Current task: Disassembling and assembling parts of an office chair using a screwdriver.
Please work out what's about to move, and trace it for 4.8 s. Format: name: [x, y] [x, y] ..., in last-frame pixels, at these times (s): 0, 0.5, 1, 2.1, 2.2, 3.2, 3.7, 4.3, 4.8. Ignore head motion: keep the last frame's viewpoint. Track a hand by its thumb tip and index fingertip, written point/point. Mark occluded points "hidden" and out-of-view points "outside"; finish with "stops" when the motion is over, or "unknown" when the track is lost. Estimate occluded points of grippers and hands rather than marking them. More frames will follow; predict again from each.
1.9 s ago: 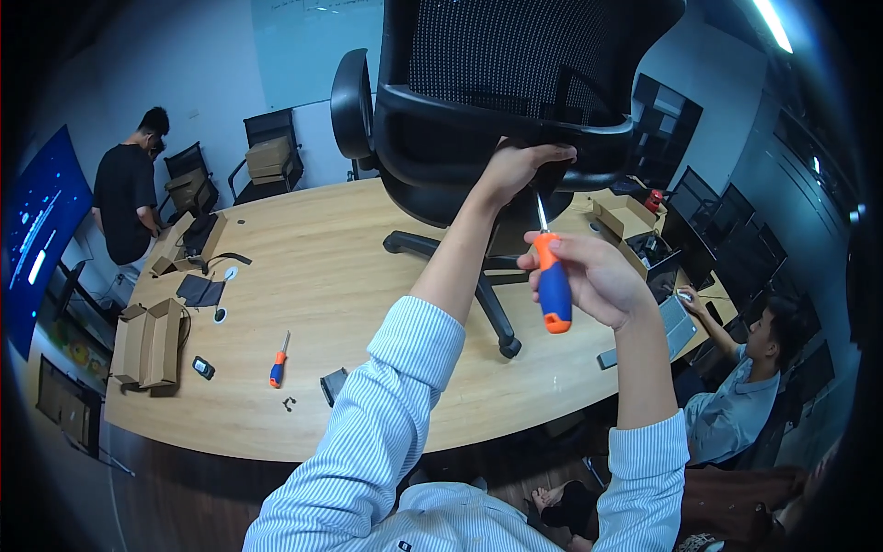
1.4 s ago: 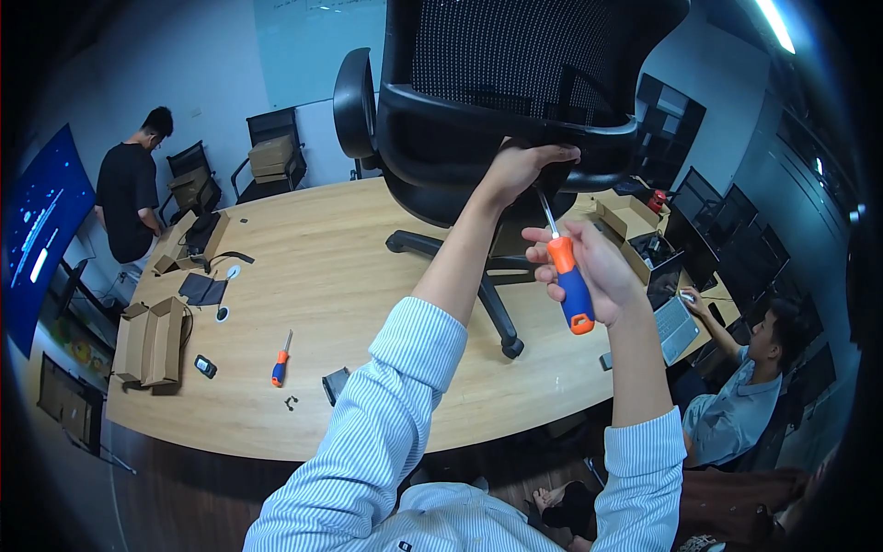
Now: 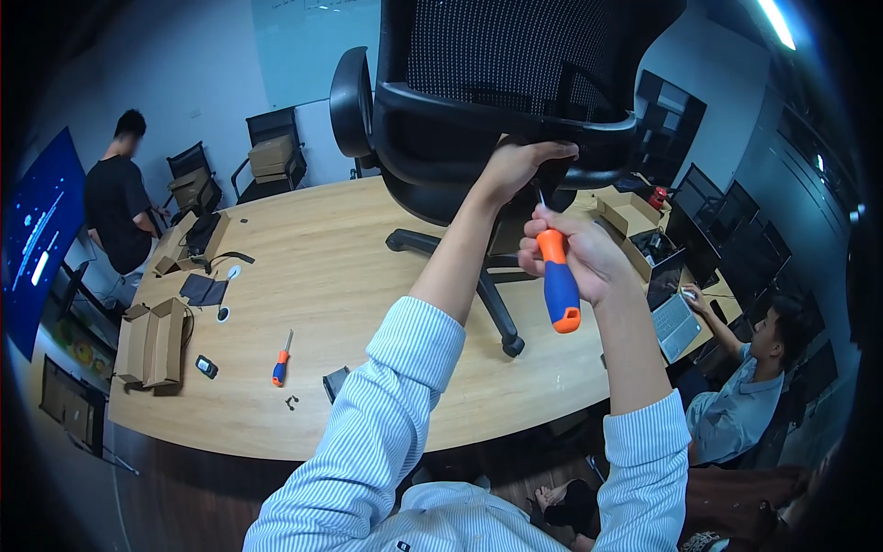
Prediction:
orange and blue screwdriver: [557, 273] [554, 275] [560, 275] [549, 279] [542, 279] [555, 273] [558, 278] [587, 281] [600, 335]
black mesh chair backrest: [510, 80] [510, 78] [509, 77] [510, 77] [510, 77] [510, 78] [510, 76] [510, 78] [511, 61]
small black screw: hidden hidden hidden hidden hidden hidden hidden [546, 196] [589, 257]
left hand: [568, 149]/[574, 146] [569, 150]/[574, 146] [568, 149]/[574, 146] [566, 150]/[573, 148] [566, 150]/[573, 148] [566, 150]/[572, 147] [565, 150]/[570, 151] [567, 151]/[572, 149] [554, 105]/[565, 93]
right hand: [547, 203]/[535, 214] [546, 213]/[527, 214] [544, 192]/[529, 202] [544, 202]/[525, 209] [542, 202]/[527, 212] [542, 195]/[533, 209] [547, 179]/[525, 195] [551, 189]/[539, 199] [593, 247]/[589, 257]

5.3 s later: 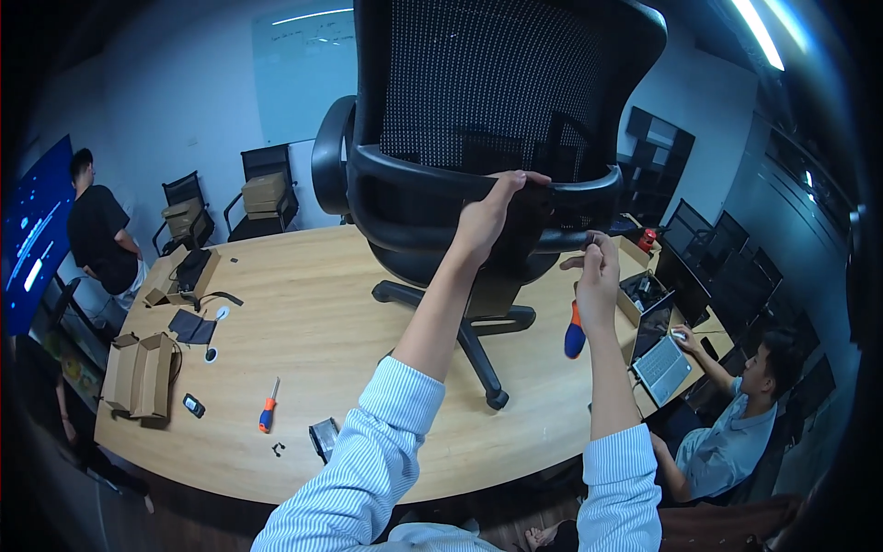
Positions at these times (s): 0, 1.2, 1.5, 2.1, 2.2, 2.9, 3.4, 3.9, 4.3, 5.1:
orange and blue screwdriver: [575, 326] [544, 291] [424, 342] [237, 445] [257, 445] [335, 461] [335, 461] [251, 439] [270, 432] [329, 445]
black mesh chair backrest: [494, 117] [368, 65] [173, 162] [108, 332] [117, 342] [193, 411] [212, 413] [198, 411] [202, 398] [211, 399]
small black screw: hidden hidden hidden [176, 394] [195, 401] [292, 443] [295, 441] [279, 438] stops
left hand: [519, 177]/[546, 183] [488, 115]/[506, 119] [251, 157]/[294, 141] [149, 377]/[149, 377] [152, 387]/[151, 386] [229, 462]/[226, 459] [245, 452]/[243, 448] [251, 451]/[247, 445] [255, 446]/[251, 436] [309, 469]/[301, 457]
right hand: [591, 243]/[580, 234] [559, 158]/[536, 169] [388, 159]/[368, 189] [177, 385]/[184, 402] [196, 399]/[202, 412] [289, 441]/[295, 445] [295, 438]/[308, 440] [219, 396]/[233, 410] [235, 392]/[248, 407] [290, 390]/[291, 404]

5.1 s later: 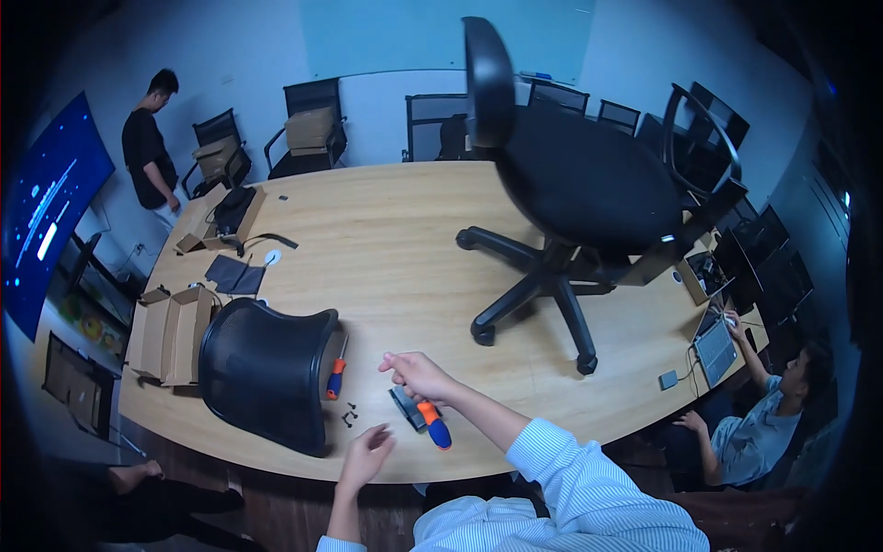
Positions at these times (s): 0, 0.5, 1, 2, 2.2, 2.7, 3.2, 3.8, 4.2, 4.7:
orange and blue screwdriver: [432, 420] [513, 328] [511, 232] [604, 233] [630, 222] [656, 168] [652, 148] [631, 182] [627, 178] [598, 211]
black office chair with wheeled base: [579, 207] [590, 199] [577, 188] [626, 218] [627, 215] [641, 200] [636, 186] [608, 205] [599, 211] [590, 233]
left hand: [396, 444]/[383, 429] [533, 324]/[530, 316] [506, 220]/[519, 179] [594, 212]/[607, 175] [615, 200]/[630, 168] [630, 161]/[649, 140] [632, 152]/[636, 135] [613, 182]/[611, 177] [614, 186]/[617, 168] [615, 211]/[602, 223]
right hand: [386, 357]/[383, 372] [580, 323]/[576, 312] [563, 341]/[571, 325] [572, 405]/[573, 382] [577, 406]/[574, 383] [602, 421]/[592, 403] [615, 403]/[597, 385] [629, 396]/[604, 388] [643, 390]/[619, 387] [669, 373]/[655, 371]

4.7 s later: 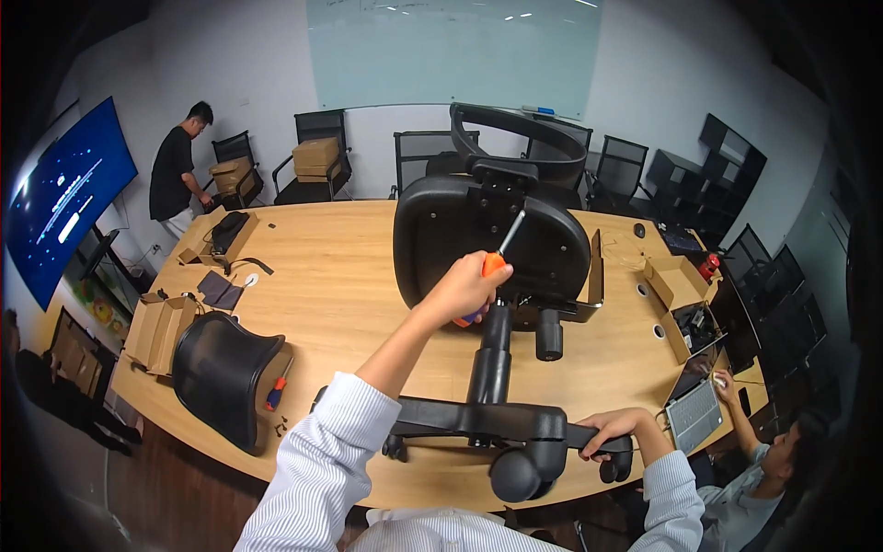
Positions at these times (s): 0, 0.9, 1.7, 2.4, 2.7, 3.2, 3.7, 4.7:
orange and blue screwdriver: [491, 268] [537, 270] [532, 251] [524, 248] [533, 254] [535, 248] [535, 247] [540, 254]
black office chair with wheeled base: [497, 290] [494, 271] [493, 277] [475, 270] stops
left hand: [511, 268]/[498, 281] [497, 201]/[473, 180] [497, 200]/[472, 178] [524, 220]/[533, 234] [525, 220]/[539, 230] [522, 216]/[536, 229] [519, 227]/[536, 240] [526, 228]/[543, 237]
right hand: [586, 453]/[572, 447] [531, 286]/[540, 277] [528, 269]/[540, 247] [506, 254]/[531, 229] [527, 259]/[541, 252] [522, 262]/[544, 242] [531, 278]/[526, 264] [530, 267]/[564, 251]

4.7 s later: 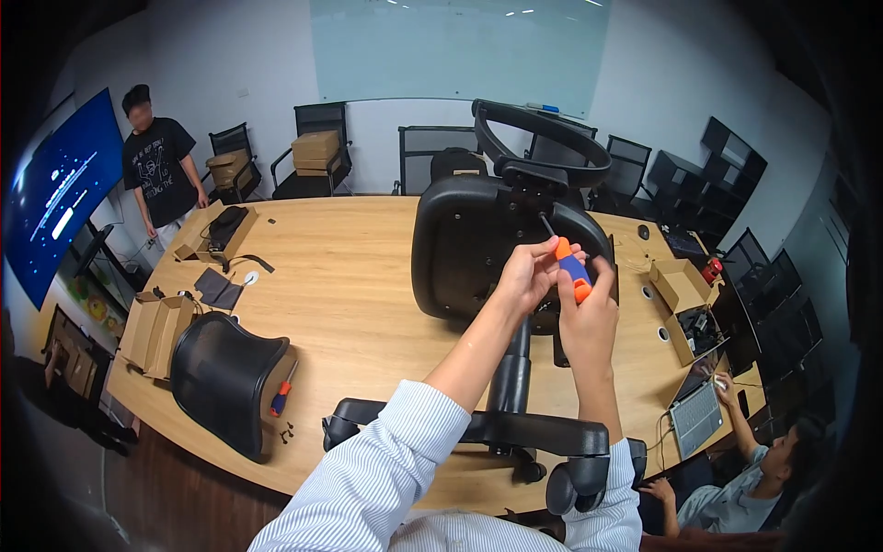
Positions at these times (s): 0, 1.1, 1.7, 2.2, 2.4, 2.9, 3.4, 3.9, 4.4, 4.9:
left hand: [553, 235]/[569, 244] [550, 235]/[563, 241] [555, 233]/[563, 248] [548, 238]/[566, 241] [550, 231]/[559, 243] [549, 231]/[566, 238] [551, 238]/[556, 247] [552, 232]/[557, 242] [549, 233]/[556, 240] [539, 207]/[544, 218]
right hand: [561, 276]/[594, 260] [552, 284]/[558, 261] [564, 280]/[570, 260] [558, 281]/[573, 265] [557, 292]/[558, 268] [560, 284]/[569, 266] [553, 283]/[578, 264] [555, 291]/[557, 265] [559, 285]/[573, 270] [568, 293]/[575, 269]

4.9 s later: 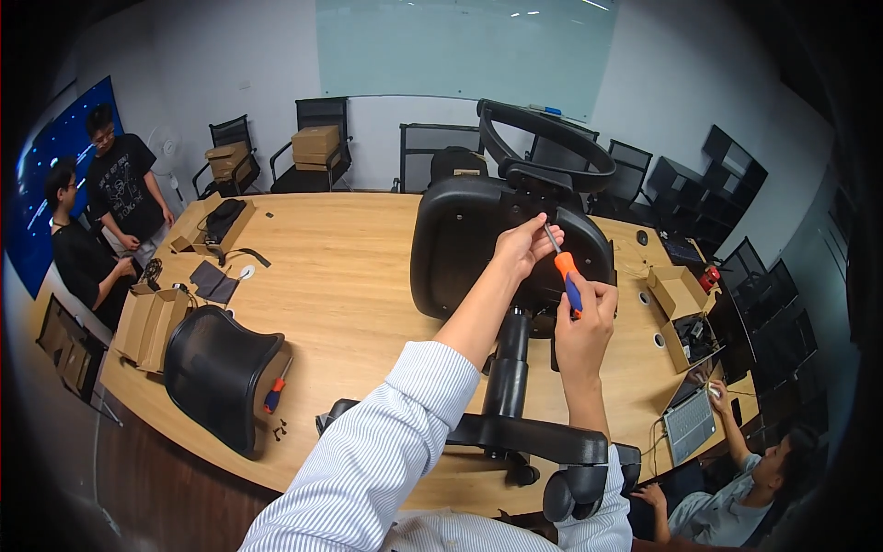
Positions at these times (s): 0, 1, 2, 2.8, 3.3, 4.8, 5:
orange and blue screwdriver: [568, 275] [577, 285] [635, 531] [321, 443] [264, 416] [525, 284] [524, 281]
black office chair with wheeled base: [504, 279] [504, 279] [504, 279] [504, 279] [504, 279] [506, 296] [503, 297]
small black screw: [545, 222] [540, 235] [285, 430] [298, 433] hidden hidden hidden
left hand: [541, 211]/[546, 222] [539, 229]/[547, 240] [286, 429]/[285, 430] [279, 410]/[278, 412] [280, 368]/[280, 361] [531, 206]/[501, 191] [531, 207]/[497, 192]
right hand: [568, 299]/[577, 275] [578, 308]/[589, 284] outside/[629, 524] [323, 457]/[328, 448] [268, 438]/[273, 422] [521, 297]/[535, 282] [519, 294]/[532, 279]

